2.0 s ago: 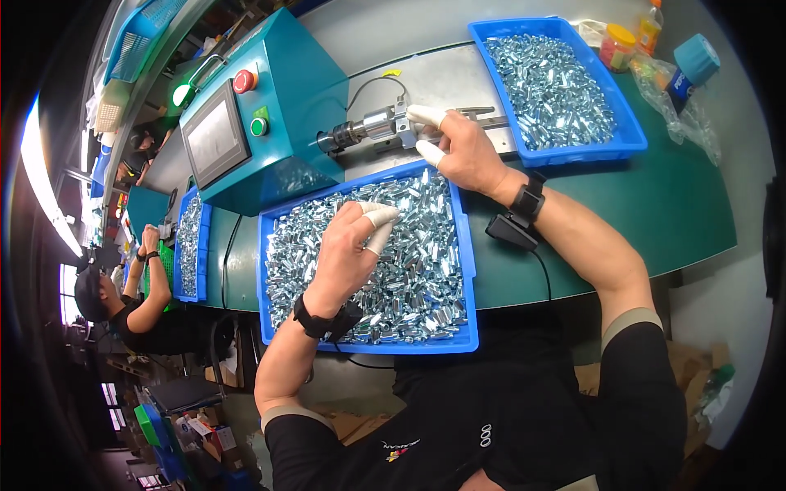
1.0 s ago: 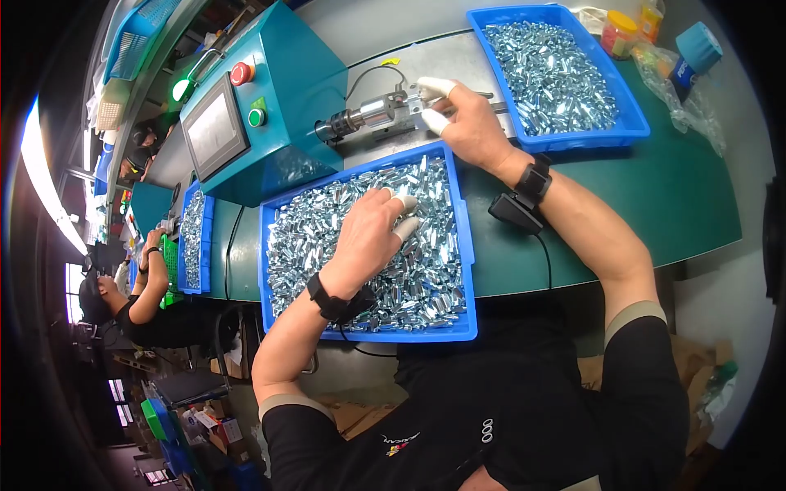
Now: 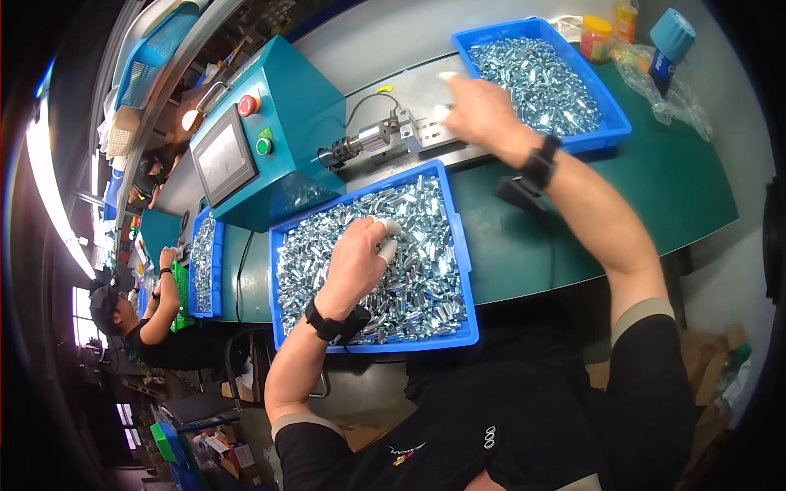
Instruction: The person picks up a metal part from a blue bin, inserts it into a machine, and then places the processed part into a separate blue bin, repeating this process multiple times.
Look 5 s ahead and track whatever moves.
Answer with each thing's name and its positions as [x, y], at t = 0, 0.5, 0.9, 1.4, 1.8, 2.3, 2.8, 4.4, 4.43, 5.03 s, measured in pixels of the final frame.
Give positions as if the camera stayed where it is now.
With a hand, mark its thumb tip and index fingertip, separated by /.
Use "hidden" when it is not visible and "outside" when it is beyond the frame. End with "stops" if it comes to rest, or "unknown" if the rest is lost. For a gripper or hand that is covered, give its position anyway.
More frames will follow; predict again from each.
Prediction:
small silver metal sleeve: [395, 238] [399, 124] [399, 124] hidden hidden hidden hidden hidden hidden [395, 106]
left hand: [392, 244]/[394, 231] [396, 128]/[394, 116] [394, 129]/[394, 118] [390, 138]/[396, 126] [374, 188]/[378, 169] [369, 218]/[371, 201] [377, 229]/[379, 213] [419, 250]/[420, 232] stops
right hand: [448, 107]/[447, 84] [521, 106]/[526, 78] [522, 107]/[526, 82] [457, 142]/[451, 109] [421, 152]/[412, 117] [426, 152]/[415, 113] [412, 151]/[407, 119] [408, 141]/[407, 110] [409, 139]/[408, 108] [398, 115]/[405, 99]

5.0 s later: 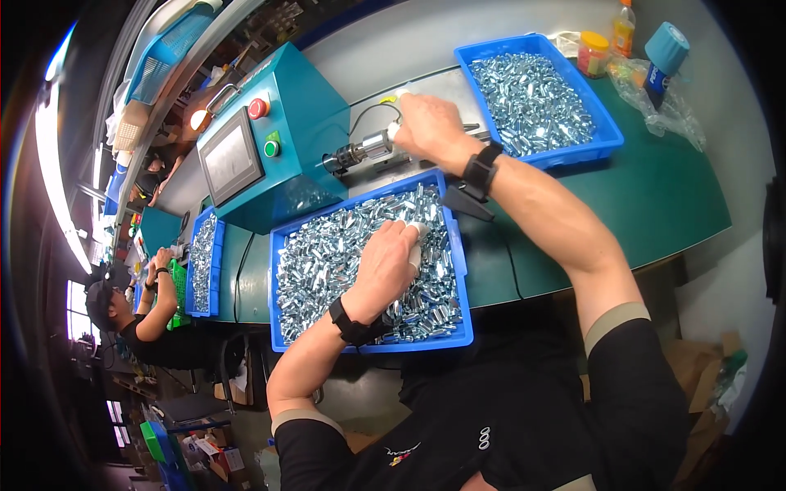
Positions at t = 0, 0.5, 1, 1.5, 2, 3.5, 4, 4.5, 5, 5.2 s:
small silver metal sleeve: [421, 237] [406, 153] [403, 128] [401, 131] [401, 134] hidden hidden hidden [399, 117] hidden
left hand: [415, 249]/[421, 232] [406, 163]/[400, 150] [400, 133]/[396, 125] [397, 138]/[396, 125] [389, 142]/[397, 133] [392, 310]/[390, 295] [398, 312]/[392, 299] [400, 296]/[393, 281] [396, 281]/[396, 271] [397, 284]/[398, 274]
right hand: [401, 124]/[408, 109] [521, 125]/[523, 100] [518, 132]/[518, 109] [518, 133]/[518, 111] [520, 133]/[518, 112] [419, 165]/[409, 128] [424, 163]/[415, 126] [421, 141]/[419, 108] [395, 129]/[405, 98] [437, 109]/[441, 77]

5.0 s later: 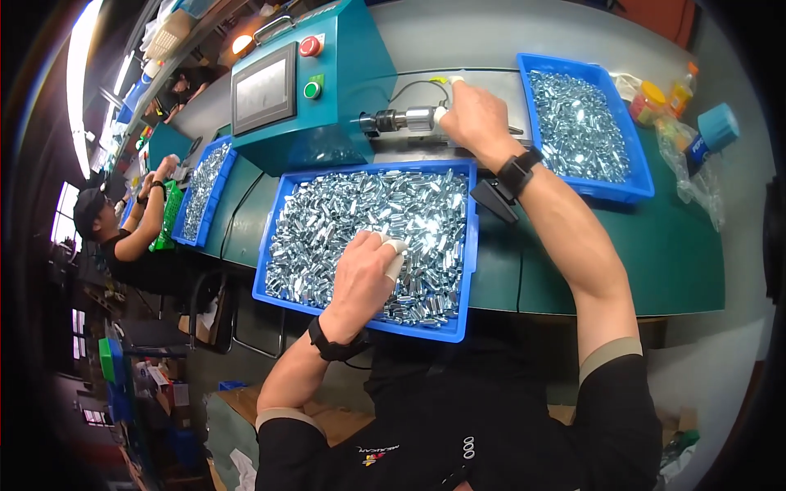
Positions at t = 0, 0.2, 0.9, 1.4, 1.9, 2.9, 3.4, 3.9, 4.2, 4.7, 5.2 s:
small silver metal sleeve: hidden hidden [417, 268] [454, 116] [449, 121] hidden hidden hidden hidden hidden hidden
left hand: [399, 261]/[403, 250] [399, 264]/[404, 254] [412, 274]/[420, 259] [449, 129]/[450, 117] [438, 125]/[444, 116] [341, 277]/[341, 253] [300, 269]/[286, 248] [309, 242]/[293, 210] [336, 229]/[324, 200] [397, 240]/[396, 200] [350, 234]/[345, 198]
right hand: [440, 111]/[457, 84] [487, 105]/[499, 76] [583, 155]/[590, 128] [564, 171]/[569, 142] [561, 173]/[567, 147] [469, 151]/[474, 110] [468, 142]/[469, 113] [467, 143]/[465, 112] stops

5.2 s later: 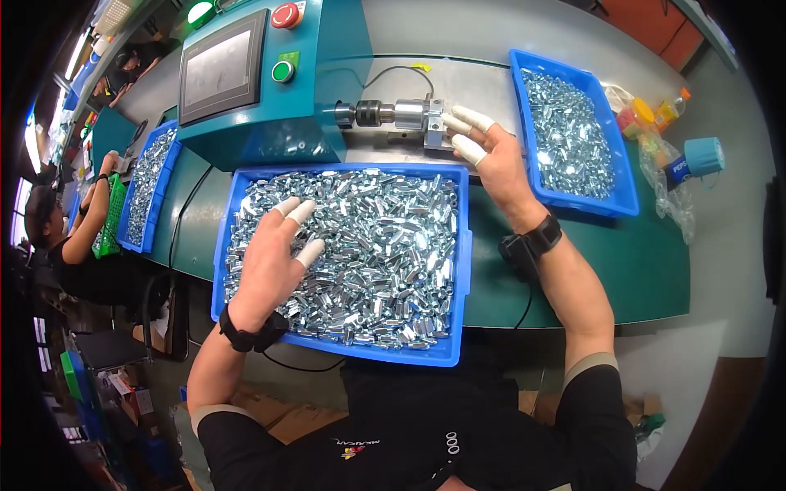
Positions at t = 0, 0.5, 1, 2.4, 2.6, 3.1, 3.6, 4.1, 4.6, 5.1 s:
small silver metal sleeve: hidden hidden hidden hidden hidden hidden [396, 164] [379, 145] [384, 149] [444, 184]
left hand: [318, 244]/[311, 202] [309, 236]/[302, 199] [311, 240]/[306, 202] [404, 258]/[417, 219] [370, 229]/[371, 188] [404, 234]/[405, 199] [390, 176]/[388, 157] [380, 155]/[367, 152] [383, 158]/[375, 154] [434, 196]/[436, 180]
right hand: [457, 138]/[452, 108] [464, 131]/[461, 107] [455, 135]/[453, 107] [452, 115]/[463, 99] [432, 111]/[457, 87] [480, 99]/[497, 72] [553, 149]/[571, 126] [540, 167]/[549, 144] [522, 180]/[528, 154] [449, 194]/[442, 178]

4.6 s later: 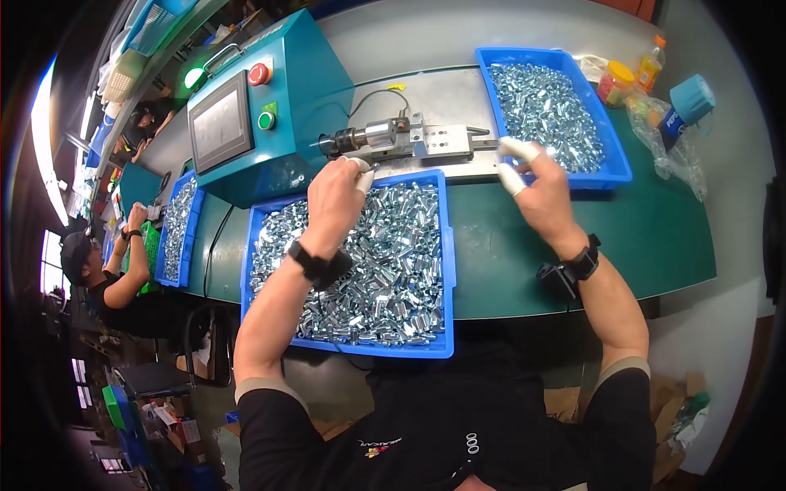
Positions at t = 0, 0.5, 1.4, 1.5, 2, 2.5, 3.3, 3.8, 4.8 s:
sliding metal fixture block: [418, 135] [418, 135] [418, 135] [418, 135] [418, 135] [404, 138] [402, 139] [415, 132] hidden
small silver metal sleeve: [371, 168] [422, 189] [411, 124] [412, 124] hidden hidden hidden hidden [394, 100]
left hand: [372, 177]/[365, 174] [414, 201]/[412, 187] [401, 129]/[410, 120] [398, 129]/[409, 122] [398, 136]/[410, 125] [341, 236]/[346, 221] [350, 255]/[356, 241] [369, 246]/[374, 232] [390, 234]/[395, 223]
right hand: [499, 170]/[499, 145] [427, 197]/[420, 184] [454, 186]/[449, 177] [453, 187]/[448, 178] [441, 151]/[439, 127] [422, 149]/[418, 118] [418, 154]/[417, 121] [411, 127]/[421, 104] [402, 114]/[410, 103]

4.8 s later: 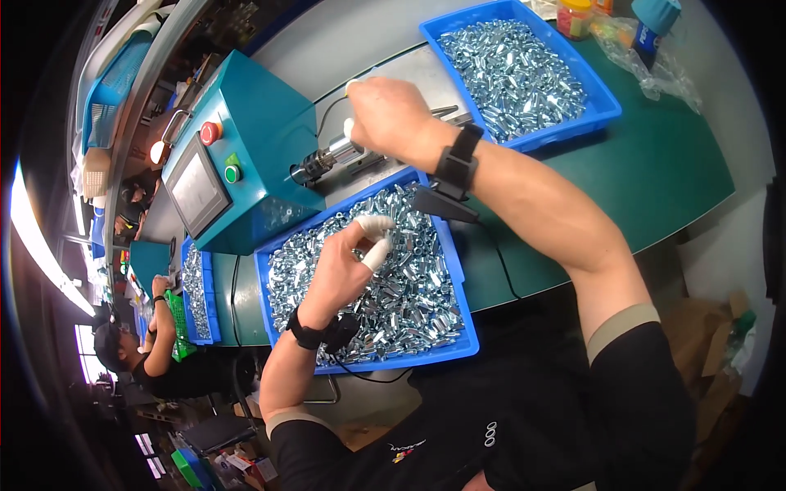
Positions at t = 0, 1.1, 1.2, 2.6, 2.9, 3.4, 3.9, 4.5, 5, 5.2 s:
small silver metal sleeve: [389, 233] [373, 129] [374, 129] hidden hidden [367, 118] hidden hidden hidden hidden
small silver metal sleeve: hidden hidden hidden hidden [364, 251] [365, 234] [376, 124] [369, 132] hidden hidden
left hand: [387, 244]/[389, 231] [362, 142]/[370, 130] [363, 143]/[370, 131] [372, 255]/[372, 241] [361, 261]/[363, 249] [361, 243]/[359, 232] [374, 132]/[370, 124] [362, 148]/[370, 134] [337, 250]/[336, 234] [336, 260]/[335, 244]
right hand: [363, 119]/[368, 105] [440, 127]/[430, 99] [430, 132]/[419, 102] [391, 154]/[375, 118] [385, 149]/[372, 114] [365, 127]/[378, 111] [487, 90]/[494, 65] [432, 127]/[424, 100] [396, 148]/[380, 116] [394, 149]/[379, 116]

